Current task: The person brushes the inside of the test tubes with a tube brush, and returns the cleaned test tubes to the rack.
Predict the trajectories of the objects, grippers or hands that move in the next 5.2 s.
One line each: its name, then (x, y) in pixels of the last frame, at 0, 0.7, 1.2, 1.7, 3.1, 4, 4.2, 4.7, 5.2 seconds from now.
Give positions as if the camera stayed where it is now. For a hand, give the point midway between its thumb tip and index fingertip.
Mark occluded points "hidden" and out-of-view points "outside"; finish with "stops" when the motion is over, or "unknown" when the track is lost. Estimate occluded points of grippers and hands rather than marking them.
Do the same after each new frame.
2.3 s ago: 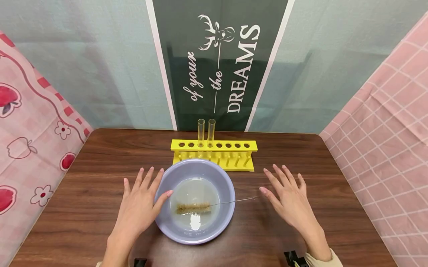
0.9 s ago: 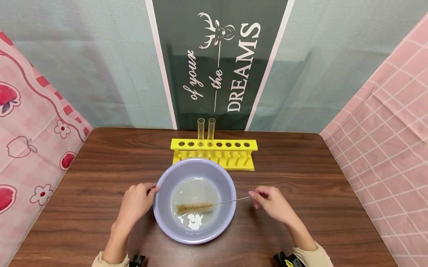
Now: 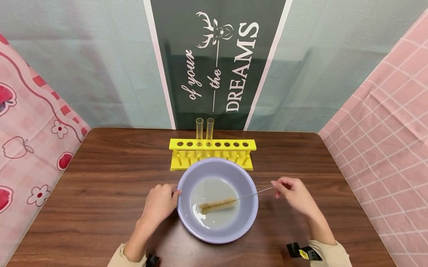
wire-handled tube brush: (231, 201) (232, 200) (231, 199) (230, 199) (228, 199) (229, 199) (229, 198) (229, 194) (238, 185)
clear glass test tube: (199, 136) (199, 136) (199, 136) (199, 136) (199, 134) (192, 126) (189, 122) (180, 135) (171, 169)
left hand: (181, 196) (187, 196) (186, 188) (185, 152) (204, 139) (200, 131) (196, 127) (183, 141) (179, 171)
right hand: (280, 190) (280, 190) (276, 186) (277, 193) (276, 193) (276, 192) (277, 192) (279, 192) (291, 185)

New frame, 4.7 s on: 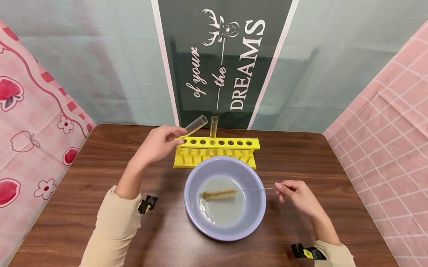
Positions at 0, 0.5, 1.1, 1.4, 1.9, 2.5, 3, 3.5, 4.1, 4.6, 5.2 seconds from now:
wire-handled tube brush: (232, 192) (241, 184) (250, 171) (248, 172) (248, 175) (248, 178) (244, 177) (238, 173) (216, 170) (210, 174) (216, 175)
clear glass test tube: (184, 133) (175, 166) (177, 172) (176, 173) (178, 173) (180, 175) (182, 176) (187, 171) (202, 170) (210, 174) (216, 175)
left hand: (187, 138) (182, 169) (185, 175) (186, 175) (187, 175) (187, 178) (191, 178) (196, 172) (212, 172) (219, 176) (206, 179)
right hand: (282, 192) (294, 185) (304, 179) (301, 181) (301, 183) (301, 182) (297, 181) (291, 180) (266, 179) (260, 177) (266, 175)

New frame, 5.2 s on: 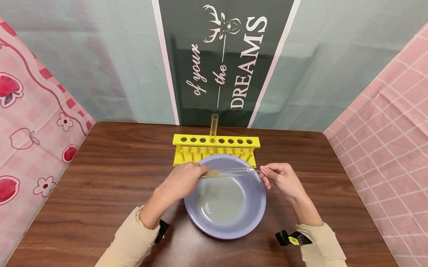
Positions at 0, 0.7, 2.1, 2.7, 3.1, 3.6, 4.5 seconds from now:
wire-handled tube brush: (216, 174) (215, 174) (216, 174) (217, 177) (219, 177) (217, 177) (225, 176)
clear glass test tube: (216, 174) (213, 174) (212, 174) (213, 176) (213, 177) (210, 177) (194, 175)
left hand: (206, 177) (203, 176) (198, 180) (197, 178) (196, 178) (196, 182) (178, 179)
right hand: (266, 174) (265, 174) (265, 177) (271, 180) (271, 180) (270, 181) (282, 182)

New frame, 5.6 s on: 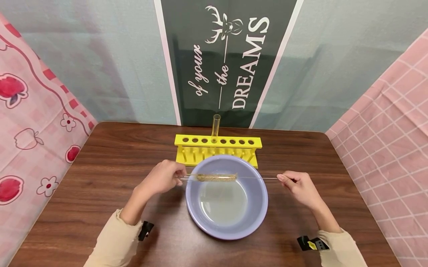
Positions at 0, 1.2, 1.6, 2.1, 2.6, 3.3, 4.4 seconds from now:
wire-handled tube brush: (233, 178) (234, 179) (236, 178) (237, 179) (238, 180) (244, 178) (255, 177)
clear glass test tube: (199, 177) (195, 179) (195, 179) (193, 180) (192, 180) (190, 180) (169, 181)
left hand: (185, 183) (179, 181) (179, 182) (179, 185) (178, 185) (175, 184) (155, 185)
right hand: (287, 183) (291, 184) (292, 182) (290, 184) (292, 184) (300, 182) (313, 183)

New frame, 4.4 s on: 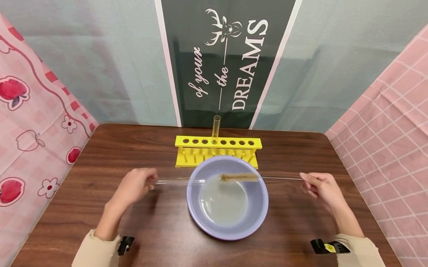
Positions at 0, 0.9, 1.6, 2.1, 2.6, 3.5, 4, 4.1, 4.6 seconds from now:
wire-handled tube brush: (255, 177) (251, 179) (252, 180) (248, 180) (245, 179) (209, 185) stops
clear glass test tube: (170, 182) (178, 183) (176, 184) (179, 184) (178, 183) (208, 185) (209, 182) stops
left hand: (156, 186) (163, 187) (162, 188) (164, 189) (163, 189) (191, 188) (194, 187) stops
right hand: (313, 183) (308, 187) (310, 187) (304, 187) (302, 186) (260, 189) (259, 185) (259, 184) (264, 185)

